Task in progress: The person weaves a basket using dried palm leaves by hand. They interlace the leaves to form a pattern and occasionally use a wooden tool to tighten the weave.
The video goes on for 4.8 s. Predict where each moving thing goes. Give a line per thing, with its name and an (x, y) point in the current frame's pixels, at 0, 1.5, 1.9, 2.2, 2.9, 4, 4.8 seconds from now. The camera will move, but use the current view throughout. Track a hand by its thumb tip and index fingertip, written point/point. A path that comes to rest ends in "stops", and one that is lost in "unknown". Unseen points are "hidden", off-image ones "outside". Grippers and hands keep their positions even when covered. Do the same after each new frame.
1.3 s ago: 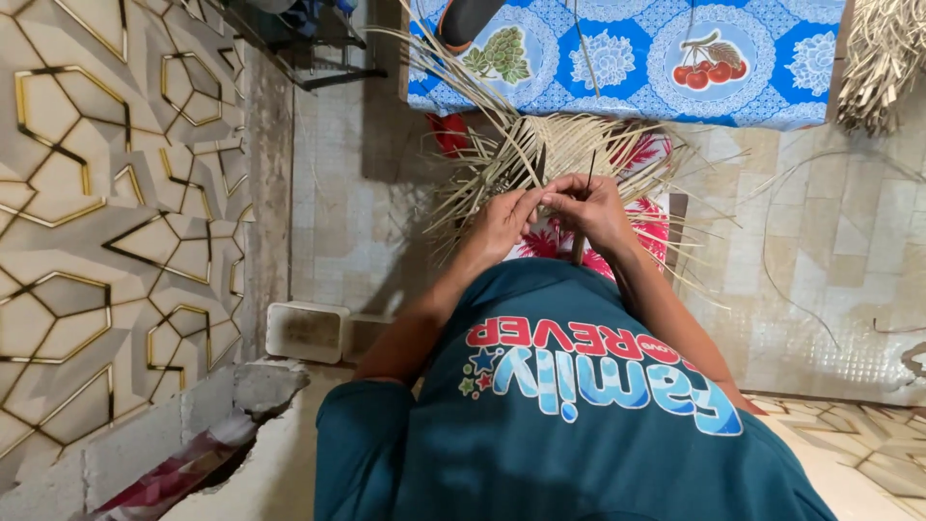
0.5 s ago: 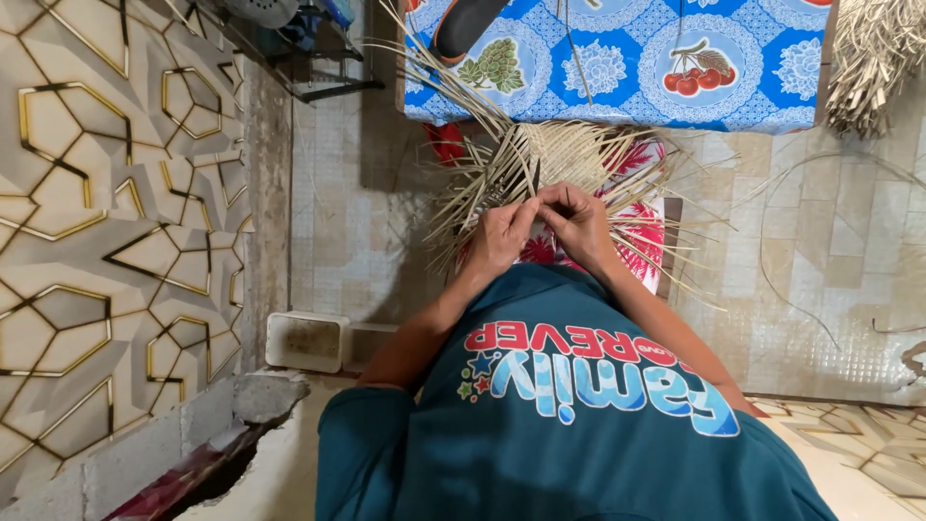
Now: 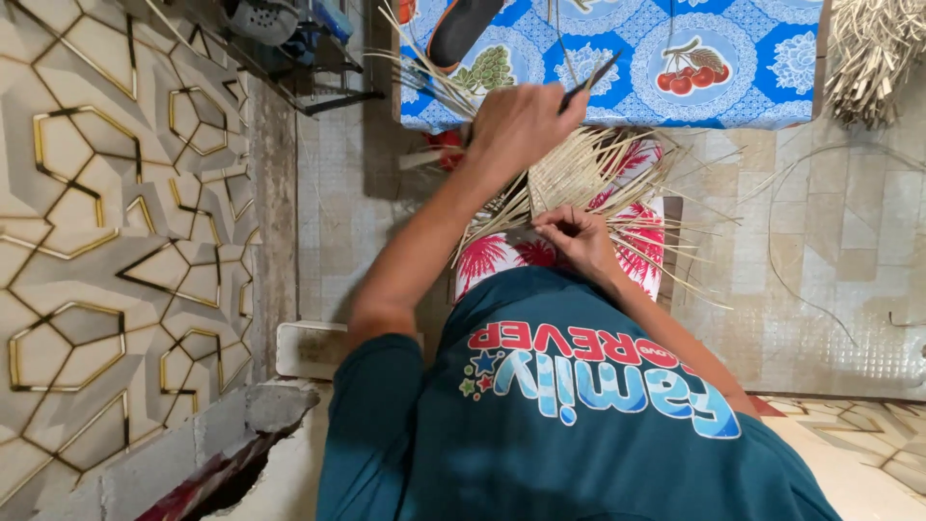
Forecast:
knife with dark wooden handle: (572, 95) hidden (498, 54) stops
thin awl with wooden handle: (532, 234) hidden hidden hidden (641, 262) (644, 255) (635, 244)
right hand: (537, 230)/(536, 223) (627, 193)/(604, 174) (559, 217)/(549, 194) (562, 213)/(553, 193) (569, 219)/(548, 202) (568, 217)/(550, 198) (552, 207)/(546, 201)

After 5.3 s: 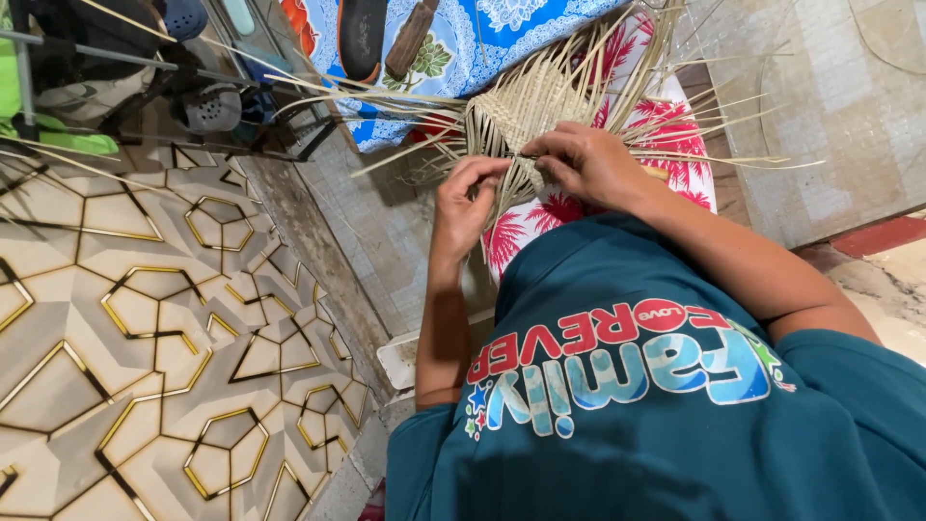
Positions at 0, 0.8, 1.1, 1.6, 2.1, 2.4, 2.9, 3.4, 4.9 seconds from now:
partly woven palm-leaf basket: (528, 111) (531, 113) (529, 112) (529, 111) (530, 111) (530, 111) (530, 111) (530, 112) (514, 125)
left hand: (492, 181)/(509, 162) (502, 185)/(505, 179) (506, 172)/(507, 164) (505, 161)/(504, 153) (503, 161)/(503, 152) (504, 160)/(504, 153) (505, 160)/(504, 150) (518, 163)/(511, 152) (510, 160)/(513, 157)
right hand: (540, 162)/(531, 157) (541, 164)/(531, 157) (541, 165)/(530, 155) (542, 165)/(532, 154) (541, 166)/(531, 157) (541, 167)/(531, 159) (541, 167)/(531, 160) (541, 168)/(528, 160) (540, 174)/(509, 157)

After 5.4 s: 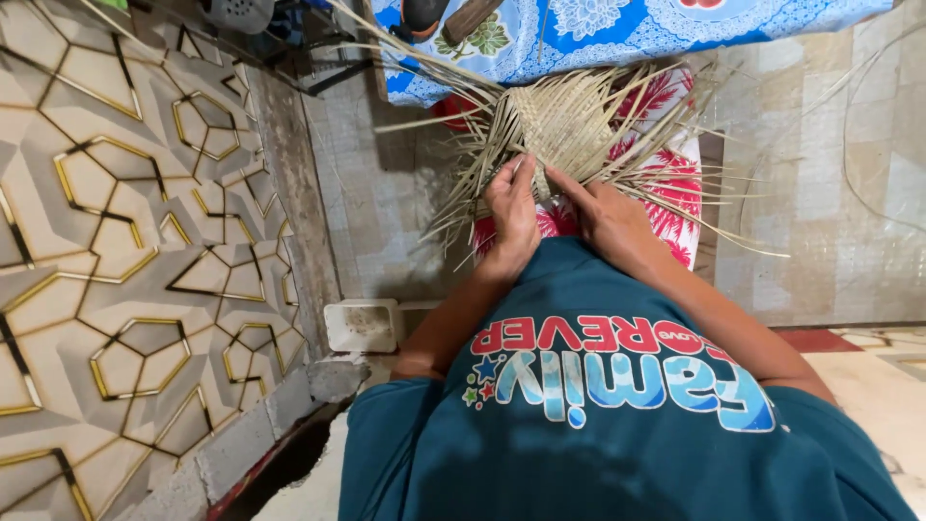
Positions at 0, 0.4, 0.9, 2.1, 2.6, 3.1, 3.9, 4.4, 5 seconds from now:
left hand: (533, 156)/(532, 154) (528, 151)/(521, 145) (529, 151)/(514, 142) (540, 155)/(532, 149) (541, 155)/(535, 148) (544, 156)/(537, 146) (535, 151)/(530, 144) (529, 148)/(532, 146) (503, 145)/(518, 146)
right hand: (582, 207)/(552, 170) (635, 225)/(612, 183) (554, 178)/(569, 168) (559, 181)/(567, 177) (579, 193)/(583, 193) (584, 197)/(590, 198) (571, 188)/(576, 194) (568, 189)/(573, 194) (553, 185)/(561, 192)

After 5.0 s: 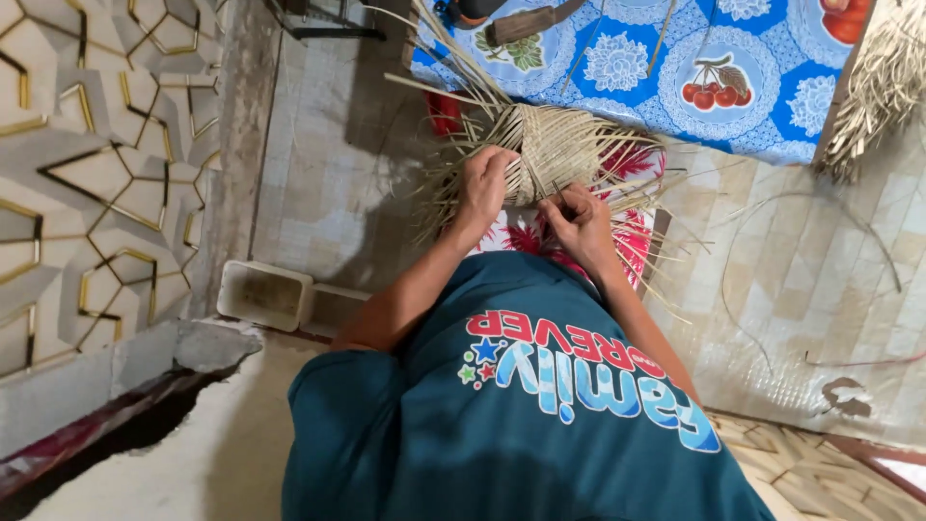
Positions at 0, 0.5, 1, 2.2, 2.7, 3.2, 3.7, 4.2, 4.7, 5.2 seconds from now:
left hand: (508, 153)/(519, 160) (522, 164)/(523, 163) (512, 161)/(523, 161) (518, 160)/(521, 179) (527, 164)/(527, 178) (535, 170)/(532, 179) (523, 174)/(519, 178) (524, 167)/(524, 174) (543, 170)/(549, 167) (526, 177)/(524, 171)
right hand: (541, 205)/(545, 214) (538, 208)/(543, 216) (541, 209)/(544, 218) (554, 203)/(542, 181) (556, 208)/(543, 185) (561, 211)/(543, 194) (555, 219)/(535, 190) (545, 200)/(535, 184) stops

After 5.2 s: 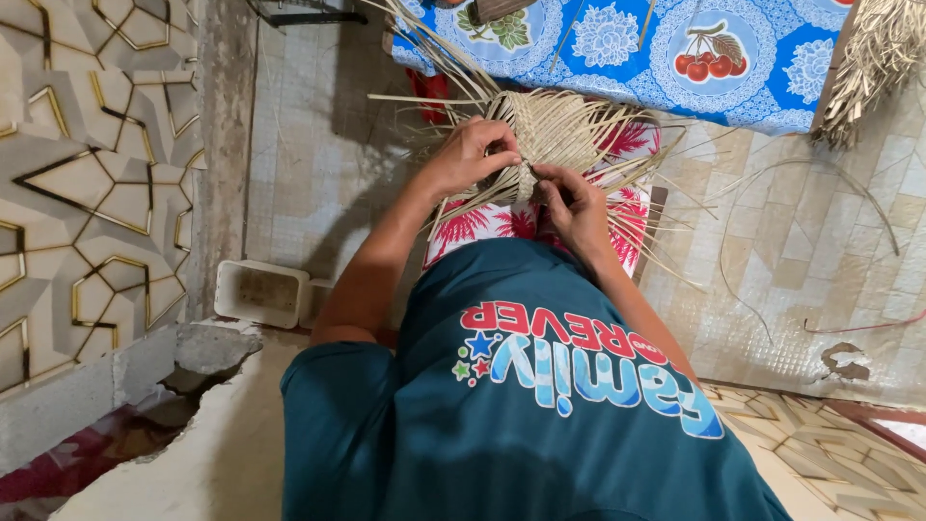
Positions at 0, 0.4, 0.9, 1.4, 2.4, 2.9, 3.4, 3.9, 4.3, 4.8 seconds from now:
left hand: (518, 160)/(516, 153) (512, 158)/(509, 155) (514, 160)/(512, 159) (525, 158)/(524, 154) (532, 173)/(512, 165) (535, 161)/(526, 169) (527, 162)/(523, 171) (523, 158)/(519, 163) (518, 155)/(518, 159) (522, 172)/(521, 167)
right hand: (540, 182)/(532, 168) (541, 182)/(535, 169) (537, 184)/(531, 171) (539, 183)/(535, 171) (543, 180)/(540, 168) (541, 185)/(535, 165) (552, 214)/(534, 166) (576, 239)/(557, 205) (579, 218)/(582, 209) (539, 195)/(547, 191)

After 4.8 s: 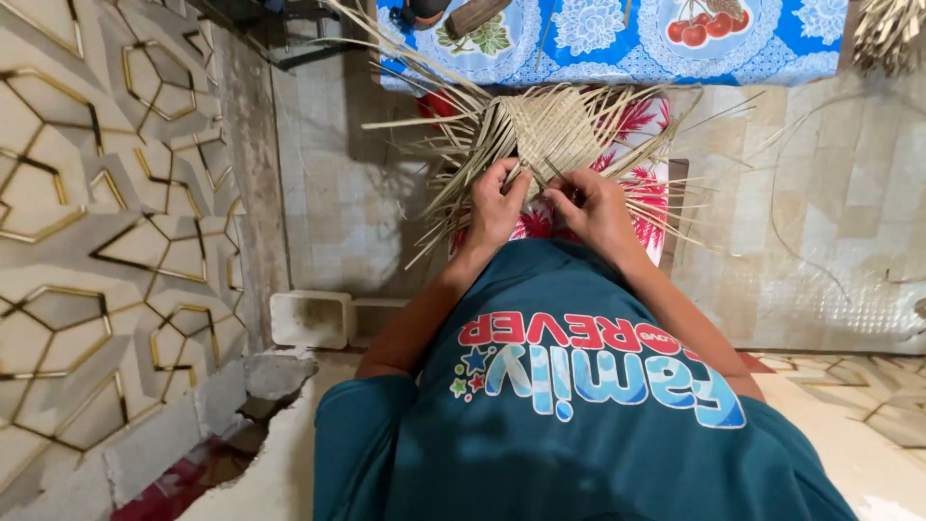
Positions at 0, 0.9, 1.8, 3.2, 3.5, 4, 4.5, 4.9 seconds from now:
thin awl with wooden handle: hidden hidden hidden (570, 148) (568, 151) (567, 152) (577, 159) (588, 185)
right hand: (545, 194)/(553, 189) (540, 190)/(548, 194) (547, 194)/(551, 195) (532, 162)/(541, 162) (529, 163)/(537, 163) (529, 165)/(536, 163) (540, 170)/(547, 170) (556, 199)/(560, 198)

